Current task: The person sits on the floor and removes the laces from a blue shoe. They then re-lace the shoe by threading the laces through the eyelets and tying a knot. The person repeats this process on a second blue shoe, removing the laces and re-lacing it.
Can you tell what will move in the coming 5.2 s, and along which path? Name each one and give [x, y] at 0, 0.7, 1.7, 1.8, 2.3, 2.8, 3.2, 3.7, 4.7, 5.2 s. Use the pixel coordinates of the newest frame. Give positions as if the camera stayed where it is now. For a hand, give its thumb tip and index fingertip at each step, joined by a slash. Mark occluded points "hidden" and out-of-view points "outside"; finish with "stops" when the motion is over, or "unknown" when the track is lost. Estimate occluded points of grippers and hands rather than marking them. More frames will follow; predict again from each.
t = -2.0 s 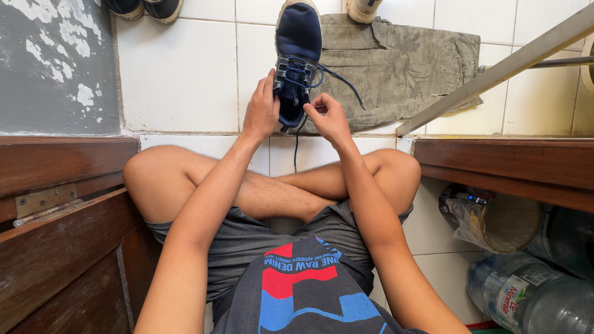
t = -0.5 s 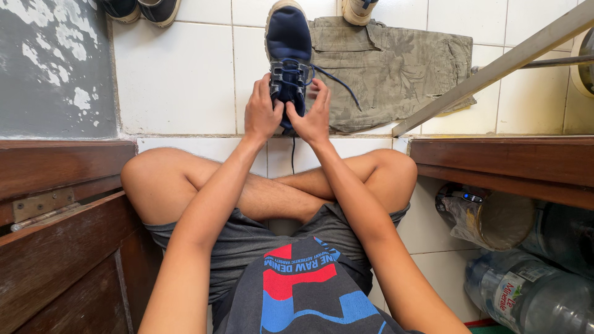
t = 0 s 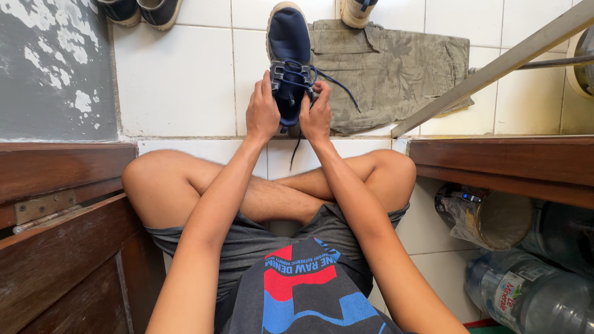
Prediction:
navy blue sneaker: [289, 63] [288, 66] [287, 62] [287, 63] [287, 65] [287, 71] [288, 84] [285, 79] [281, 81] [278, 85]
navy shoelace: [302, 76] [311, 72] [308, 80] [310, 79] [314, 76] [309, 78] [310, 82] [309, 79] [306, 86] [300, 84]
left hand: [270, 98]/[265, 70] [272, 98]/[266, 70] [274, 98]/[268, 70] [273, 98]/[268, 70] [273, 98]/[267, 69] [272, 97]/[267, 68] [272, 100]/[266, 70] [286, 93]/[285, 90] [282, 96]/[275, 75] [267, 82]/[259, 89]
right hand: [304, 93]/[317, 82] [336, 92]/[332, 91] [392, 77]/[386, 76] [410, 69]/[401, 68] [456, 26]/[449, 25] [438, 4]/[433, 1] [408, 29]/[406, 24] [376, 71]/[374, 65] [309, 106]/[309, 105] [335, 88]/[335, 88]

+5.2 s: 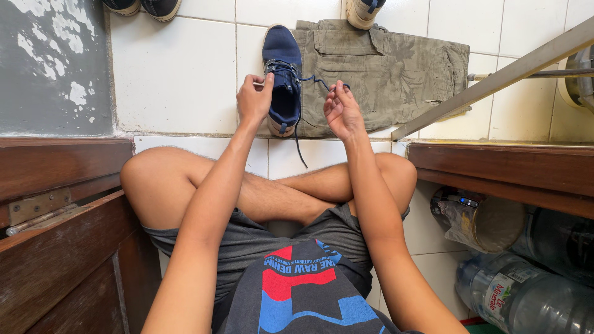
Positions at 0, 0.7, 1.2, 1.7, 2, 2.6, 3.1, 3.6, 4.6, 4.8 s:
navy blue sneaker: [282, 79] [294, 76] [297, 76] [297, 77] [296, 77] [288, 75] [291, 79] [294, 79] [292, 81] [297, 77]
navy shoelace: [304, 79] [301, 64] [300, 69] [297, 70] [295, 70] [291, 62] [298, 67] [305, 75] [295, 87] [317, 73]
left hand: [271, 76]/[262, 83] [288, 91]/[281, 76] [291, 93]/[285, 77] [291, 93]/[285, 77] [291, 92]/[285, 77] [280, 81]/[270, 75] [278, 77]/[273, 80] [273, 84]/[270, 89] [252, 86]/[241, 74] [283, 78]/[274, 81]
right hand: [340, 84]/[339, 84] [308, 50]/[309, 43] [293, 59]/[299, 48] [291, 65]/[299, 61] [293, 69]/[301, 67] [308, 99]/[321, 100] [301, 103]/[312, 115] [301, 102]/[312, 118] [296, 98]/[314, 89] [297, 90]/[316, 76]

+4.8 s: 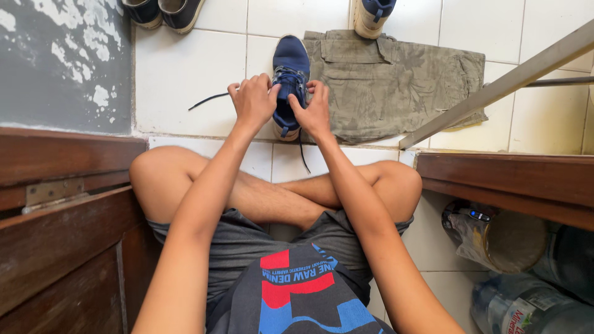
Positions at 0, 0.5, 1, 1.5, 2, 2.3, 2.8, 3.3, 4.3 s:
navy blue sneaker: [291, 85] [290, 81] [294, 65] [296, 67] [300, 67] [299, 68] [302, 74] [297, 76] [291, 87]
navy shoelace: [289, 78] [289, 78] [289, 78] [289, 78] [289, 78] [289, 78] [289, 78] [291, 73] [279, 116]
left hand: [276, 86]/[268, 89] [272, 96]/[268, 101] [290, 94]/[272, 67] [285, 97]/[274, 68] [287, 95]/[276, 69] [276, 97]/[273, 69] [289, 98]/[276, 91] [282, 101]/[279, 99] [273, 145]/[284, 138]
right hand: [290, 98]/[309, 85] [296, 98]/[308, 86] [299, 98]/[311, 83] [298, 96]/[313, 84] [299, 96]/[321, 77] [309, 96]/[325, 74] [312, 95]/[326, 76] [304, 93]/[319, 75] [293, 154]/[284, 141]

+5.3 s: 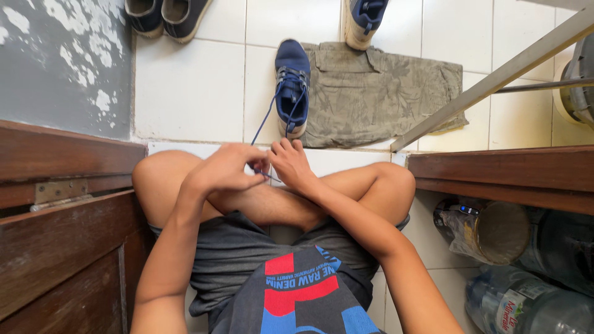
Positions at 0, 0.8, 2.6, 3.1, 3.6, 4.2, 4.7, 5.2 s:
navy shoelace: [281, 107] [293, 80] [318, 50] [317, 46] [302, 56] stops
left hand: [262, 176]/[263, 167] [254, 89]/[262, 76] unknown
right hand: [278, 161]/[272, 157] [327, 111]/[323, 103] outside outside unknown

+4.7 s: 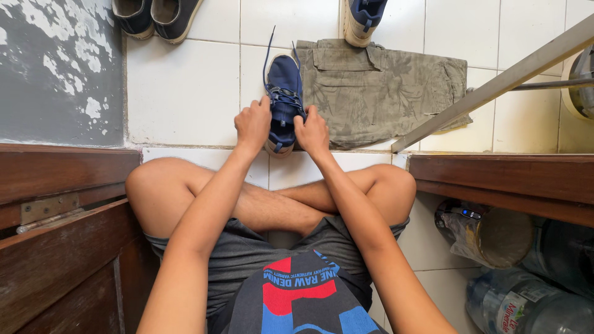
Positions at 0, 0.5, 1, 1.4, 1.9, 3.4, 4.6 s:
navy shoelace: [282, 93] [282, 93] [290, 82] [289, 85] [289, 88] [282, 91] [281, 101]
left hand: [269, 111]/[263, 104] [266, 114]/[269, 110] [290, 110]/[286, 101] [296, 107]/[290, 108] [288, 118]/[285, 112] [271, 101]/[269, 100] [265, 116]/[266, 96]
right hand: [298, 115]/[307, 107] [299, 102]/[304, 104] [286, 113]/[301, 100] [291, 110]/[296, 114] [285, 115]/[295, 110] [286, 110]/[298, 95] [283, 126]/[294, 97]

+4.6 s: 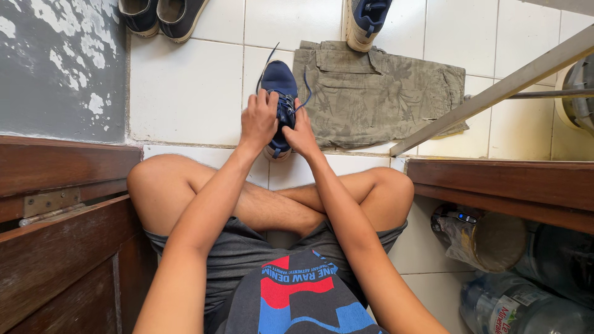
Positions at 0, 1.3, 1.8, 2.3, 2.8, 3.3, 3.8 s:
navy shoelace: [289, 102] [292, 79] [287, 89] [285, 104] [297, 98] stops
left hand: [271, 117]/[273, 97] [285, 25]/[284, 25] unknown
right hand: [287, 128]/[299, 100] outside [328, 2]/[333, 16] [333, 38]/[337, 35] [292, 130]/[308, 109] [297, 131]/[308, 125] [294, 125]/[301, 95]

